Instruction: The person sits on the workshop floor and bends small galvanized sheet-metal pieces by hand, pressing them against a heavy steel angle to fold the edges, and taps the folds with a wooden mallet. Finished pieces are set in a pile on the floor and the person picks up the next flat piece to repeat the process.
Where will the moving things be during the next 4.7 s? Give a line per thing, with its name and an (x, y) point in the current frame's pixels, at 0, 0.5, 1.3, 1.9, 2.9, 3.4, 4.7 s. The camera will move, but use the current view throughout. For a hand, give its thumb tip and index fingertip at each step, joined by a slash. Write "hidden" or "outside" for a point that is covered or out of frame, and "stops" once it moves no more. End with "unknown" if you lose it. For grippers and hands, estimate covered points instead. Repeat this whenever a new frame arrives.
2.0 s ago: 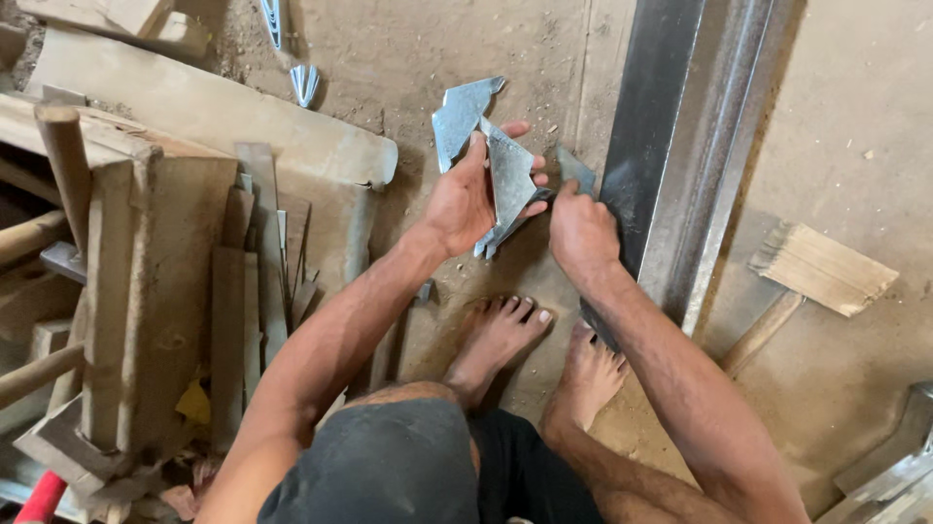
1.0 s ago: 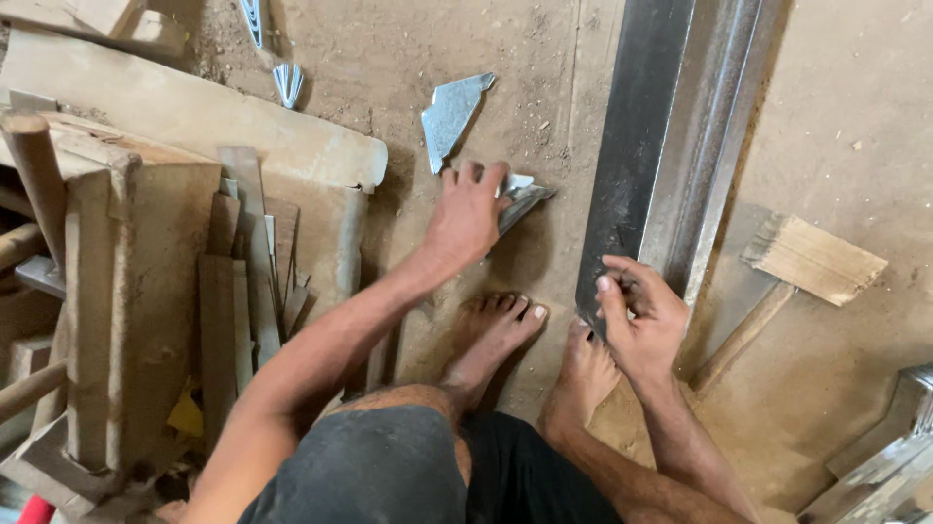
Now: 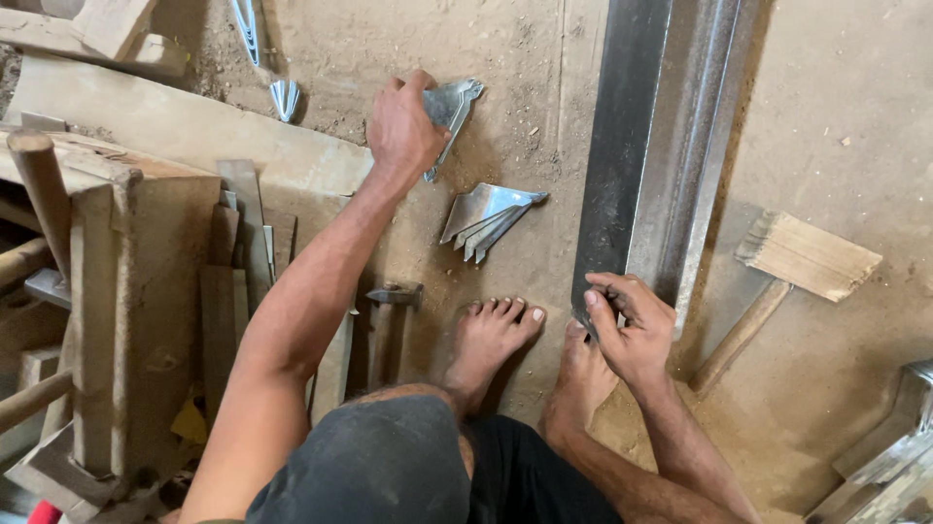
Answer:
wooden mallet: (797, 268) (797, 268) (797, 268) (797, 268) (797, 268) (786, 274) (707, 250)
small bunch of triangular sheet-metal pieces: (446, 111) (553, 184) (576, 191) (605, 198) (599, 194) (586, 183) (617, 190)
left hand: (445, 134)/(432, 86) (539, 209)/(554, 160) (588, 242)/(571, 171) (598, 217)/(607, 161) (580, 220)/(577, 175) (565, 197)/(568, 150) (610, 202)/(612, 156)
right hand: (593, 292)/(593, 277) (613, 265)/(641, 210) (629, 244)/(690, 182) (593, 267)/(615, 209) (587, 261)/(607, 212) (706, 352)/(748, 352) (702, 353)/(703, 367)

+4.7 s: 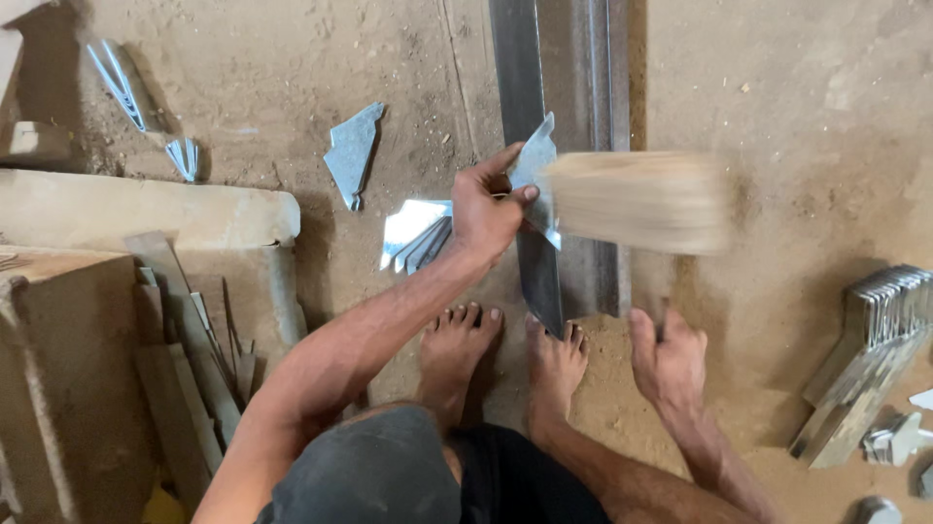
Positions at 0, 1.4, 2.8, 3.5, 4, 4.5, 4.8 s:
wooden mallet: (641, 215) (900, 481) (755, 204) (862, 331) (841, 295) (859, 294) (844, 174)
left hand: (535, 190)/(528, 145) (537, 192)/(529, 149) (537, 187)/(531, 152) (546, 188)/(540, 165) (548, 189)/(536, 169) (551, 184)/(542, 165) (552, 182)/(533, 153)
right hand: (656, 317)/(662, 330) (789, 386)/(755, 372) (673, 311)/(657, 325) (781, 305)/(739, 305) (727, 315)/(689, 319) (755, 300)/(706, 304) (719, 283)/(696, 290)

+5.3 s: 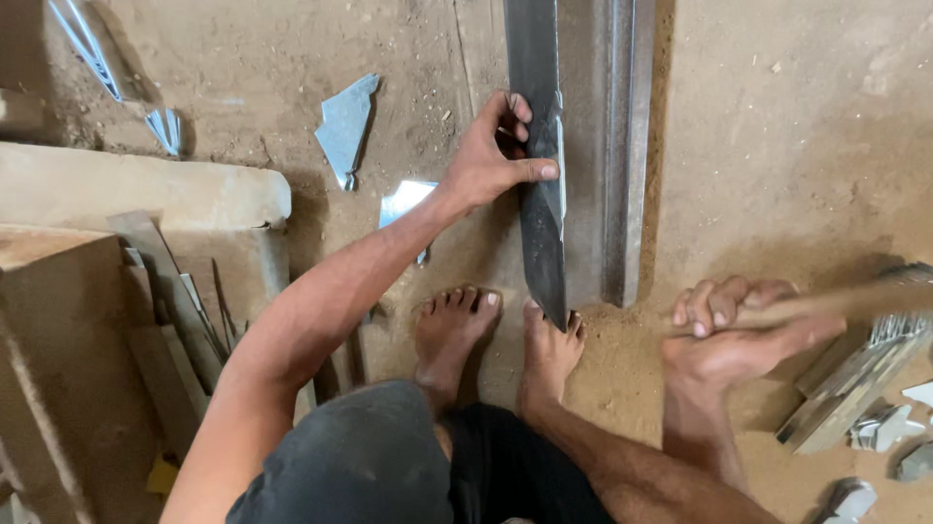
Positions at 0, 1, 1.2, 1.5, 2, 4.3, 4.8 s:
wooden mallet: hidden hidden hidden hidden (656, 252) (708, 273) (708, 273)
left hand: (564, 171)/(534, 112) (568, 171)/(537, 109) (568, 170)/(536, 110) (567, 166)/(535, 106) (570, 166)/(543, 109) (344, 105)/(325, 67) (341, 99)/(325, 67)
right hand: (755, 297)/(703, 291) (687, 293)/(647, 302) (763, 296)/(695, 299) (714, 273)/(662, 285) (692, 296)/(713, 287) unknown

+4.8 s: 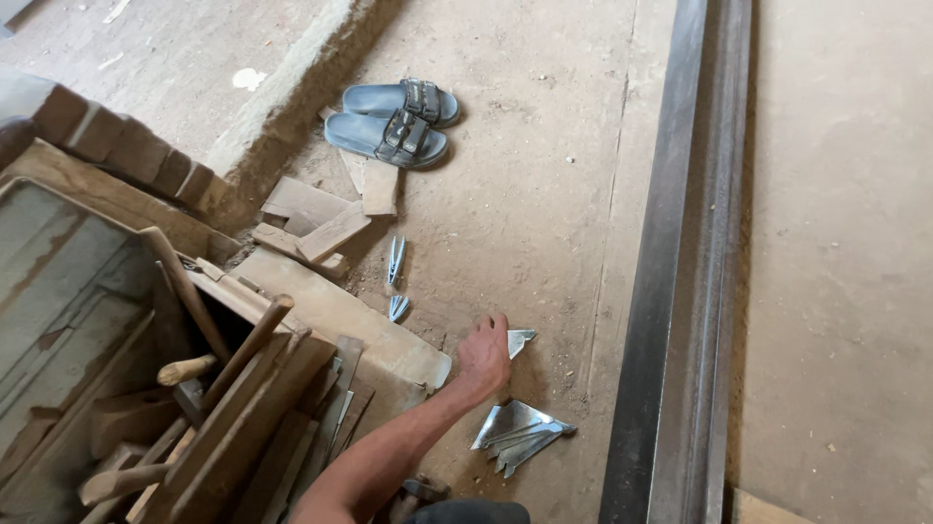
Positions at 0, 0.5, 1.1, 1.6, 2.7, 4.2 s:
small bunch of triangular sheet-metal pieces: (515, 342) (515, 342) (649, 503) (640, 506) (646, 504) (635, 523)
left hand: (497, 349)/(497, 328) (503, 350)/(513, 327) outside/(646, 502) outside/(646, 506) outside/(663, 492) outside/(643, 487)

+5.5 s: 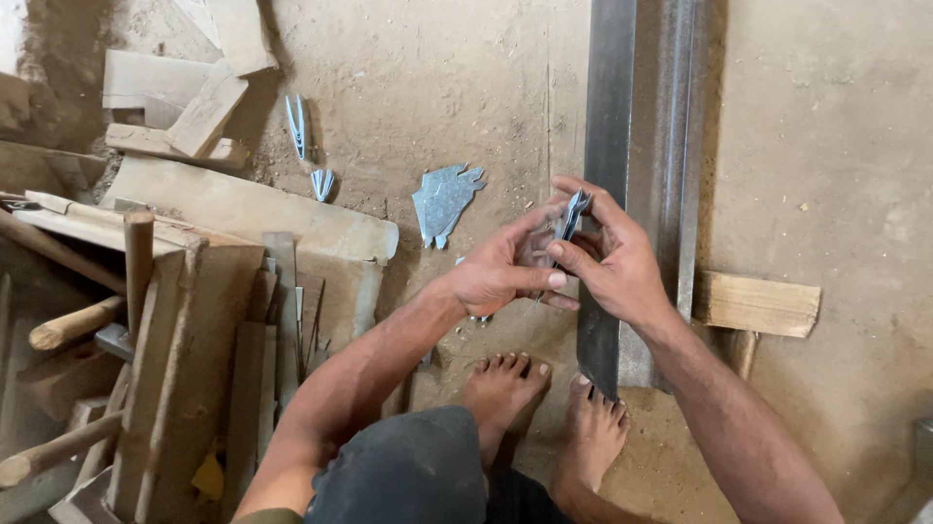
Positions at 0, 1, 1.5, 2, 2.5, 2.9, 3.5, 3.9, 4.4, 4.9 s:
wooden mallet: (754, 314) (754, 314) (754, 314) (754, 314) (760, 328) (731, 314) (848, 395) (734, 272) (826, 381) outside
small bunch of triangular sheet-metal pieces: (570, 226) (609, 236) (600, 252) (595, 262) (585, 250) (613, 259) stops
left hand: (557, 277)/(573, 202) (595, 265)/(592, 215) (590, 274)/(599, 236) (576, 281)/(578, 241) (578, 256)/(581, 211) (607, 272)/(609, 228) stops
right hand: (550, 243)/(559, 182) (589, 317)/(608, 242) (598, 312)/(610, 258) (595, 320)/(607, 270) (729, 421)/(751, 423) (695, 433)/(689, 429) (731, 411)/(737, 418) (723, 389)/(688, 400) outside outside/(862, 496)

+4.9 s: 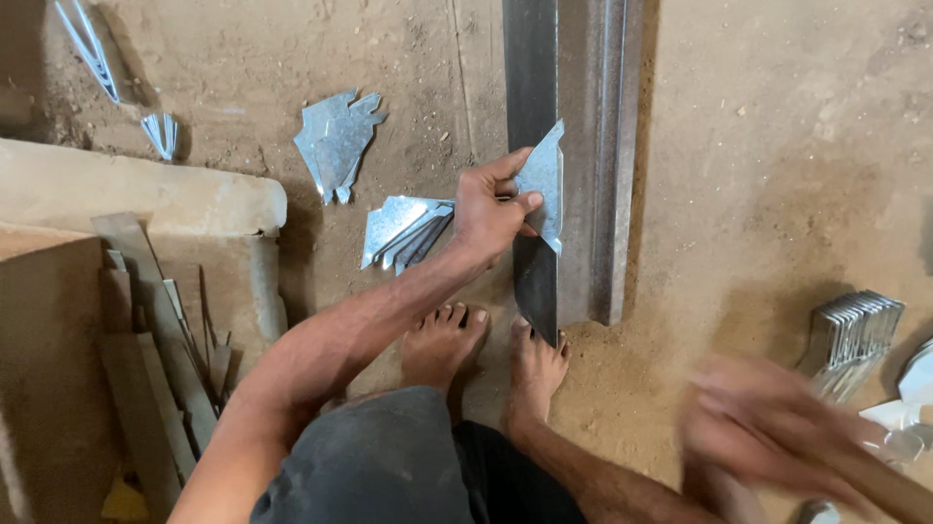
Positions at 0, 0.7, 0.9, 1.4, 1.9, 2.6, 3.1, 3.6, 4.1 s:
wooden mallet: (882, 480) (889, 426) (652, 219) (753, 217) (837, 323) (800, 307) (837, 325) (867, 375) (728, 170)
left hand: (539, 198)/(534, 151) (538, 197)/(531, 152) (536, 198)/(530, 155) (537, 193)/(533, 160) (548, 191)/(543, 174) (549, 194)/(536, 176) (548, 194)/(538, 179) (555, 200)/(526, 154) (558, 199)/(528, 149)
right hand: (824, 435)/(772, 401) (813, 417)/(774, 388) (628, 320)/(630, 319) (657, 314)/(643, 324) (674, 313)/(662, 314) (687, 315)/(661, 311) (776, 358)/(728, 344) (707, 310)/(668, 306) (646, 287)/(620, 312)

